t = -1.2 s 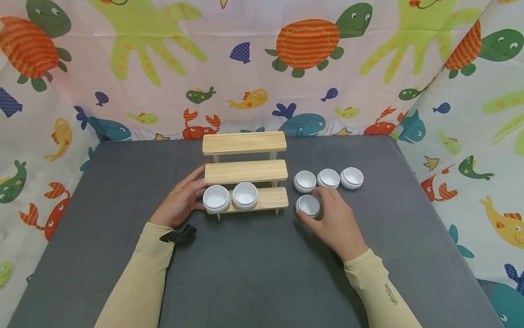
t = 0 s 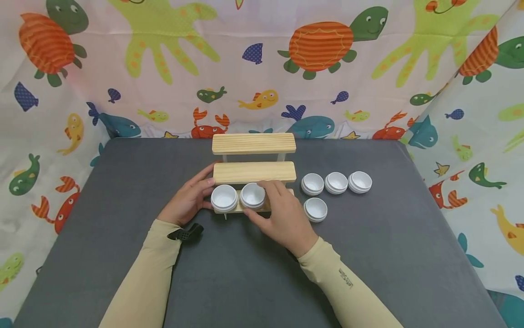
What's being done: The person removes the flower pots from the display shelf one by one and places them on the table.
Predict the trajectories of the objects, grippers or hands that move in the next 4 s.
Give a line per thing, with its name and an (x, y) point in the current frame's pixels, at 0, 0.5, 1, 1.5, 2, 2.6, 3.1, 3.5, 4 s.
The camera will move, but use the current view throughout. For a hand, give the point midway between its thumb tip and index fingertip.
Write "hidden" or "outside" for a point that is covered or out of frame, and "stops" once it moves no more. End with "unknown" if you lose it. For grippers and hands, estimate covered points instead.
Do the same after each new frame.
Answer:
small white round flower pot: (253, 196) (252, 196) (253, 196) (253, 196) (254, 196) (258, 195) (277, 197) (301, 196) (329, 198)
right hand: (254, 198) (253, 196) (253, 196) (253, 196) (254, 197) (259, 195) (277, 196) (302, 197) (330, 198)

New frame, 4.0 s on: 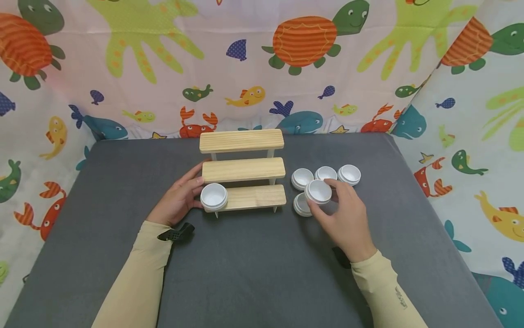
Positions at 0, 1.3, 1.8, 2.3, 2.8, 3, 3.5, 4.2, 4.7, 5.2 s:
small white round flower pot: (318, 192) (333, 190) (333, 192) (332, 193) (331, 197) stops
right hand: (319, 192) (333, 192) (332, 194) (332, 195) (331, 197) (331, 197) (331, 197) (332, 195) (310, 184) (251, 190)

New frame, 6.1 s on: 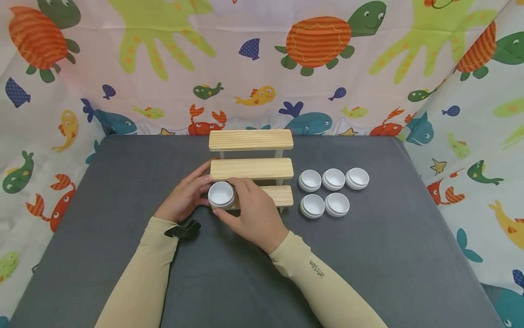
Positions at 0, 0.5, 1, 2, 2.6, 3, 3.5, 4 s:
small white round flower pot: (221, 195) (220, 195) (221, 194) (226, 194) (259, 195) (294, 189) (343, 185) (362, 191)
right hand: (223, 196) (223, 196) (222, 195) (227, 195) (261, 195) (297, 189) (344, 187) (362, 190)

